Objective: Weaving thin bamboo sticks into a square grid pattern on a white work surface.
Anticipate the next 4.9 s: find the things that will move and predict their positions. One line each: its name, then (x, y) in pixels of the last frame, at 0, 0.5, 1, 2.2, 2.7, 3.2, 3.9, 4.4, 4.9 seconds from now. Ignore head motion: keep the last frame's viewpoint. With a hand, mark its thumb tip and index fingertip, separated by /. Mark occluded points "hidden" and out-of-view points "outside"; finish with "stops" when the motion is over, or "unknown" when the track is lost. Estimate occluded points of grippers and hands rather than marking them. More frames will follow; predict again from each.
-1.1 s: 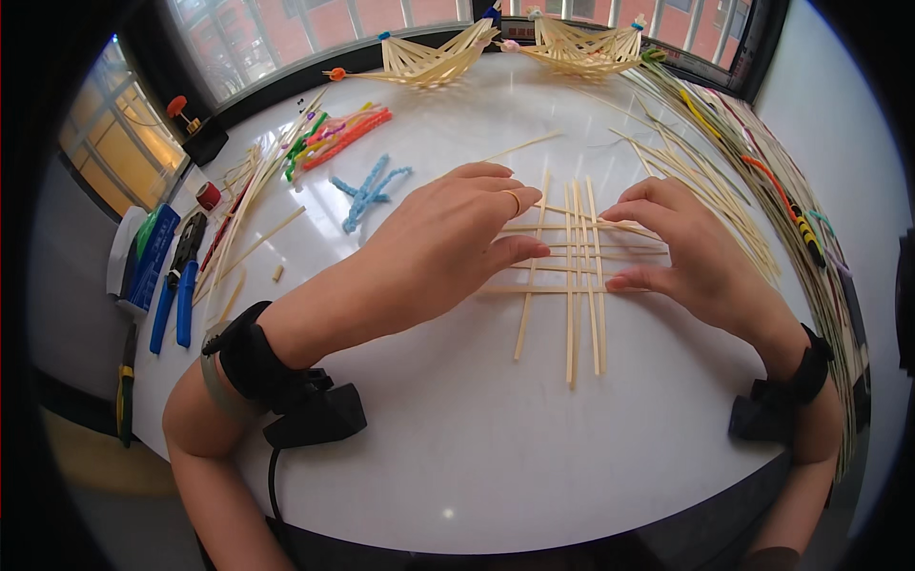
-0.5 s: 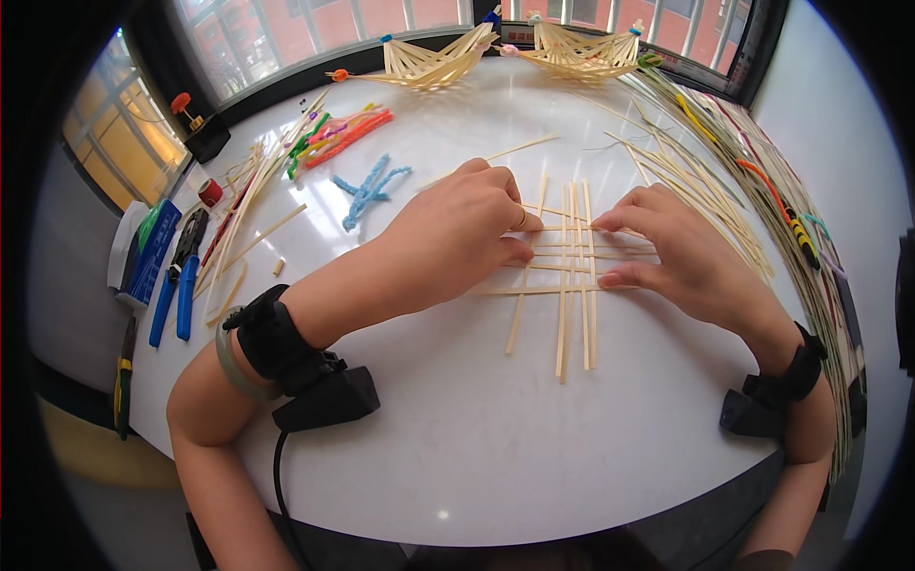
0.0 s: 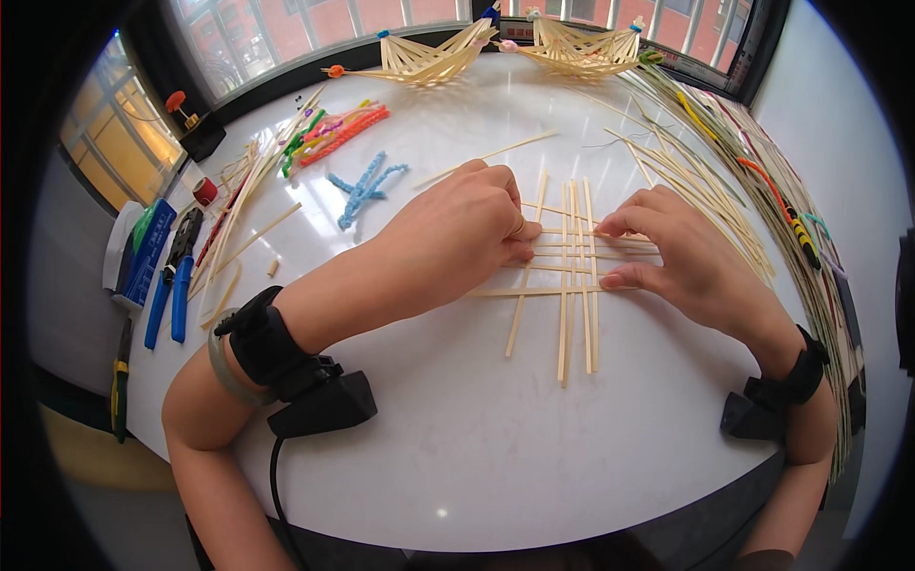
woven bamboo stick grid: (565, 261) (565, 260) (566, 261) (568, 263) (567, 273) (559, 265) (547, 278) (561, 273) (572, 267)
left hand: (523, 256)/(536, 233) (524, 239)/(535, 200) (517, 244)/(521, 218) unknown
right hand: (612, 283)/(616, 237) (614, 281)/(610, 218) (612, 279)/(614, 231) (600, 347)/(613, 214) (595, 333)/(596, 209) (597, 332)/(598, 204) (539, 376)/(545, 214) (563, 379)/(558, 210) (629, 318)/(623, 211)

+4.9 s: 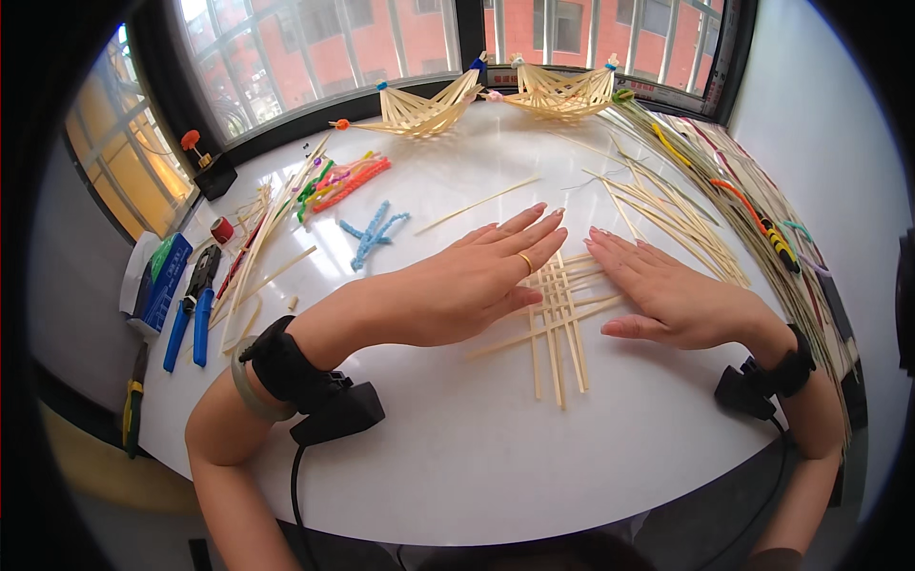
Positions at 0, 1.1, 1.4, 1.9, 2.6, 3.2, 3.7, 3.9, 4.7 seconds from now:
left hand: (528, 305)/(564, 229) (551, 270)/(579, 208) (561, 368)/(599, 313) (563, 370)/(601, 324) (548, 376)/(588, 318) (548, 379)/(587, 330) (541, 379)/(587, 334) (534, 379)/(585, 336) (534, 381)/(580, 333)
right hand: (606, 336)/(596, 242) (592, 356)/(597, 244) (593, 374)/(592, 257) unknown

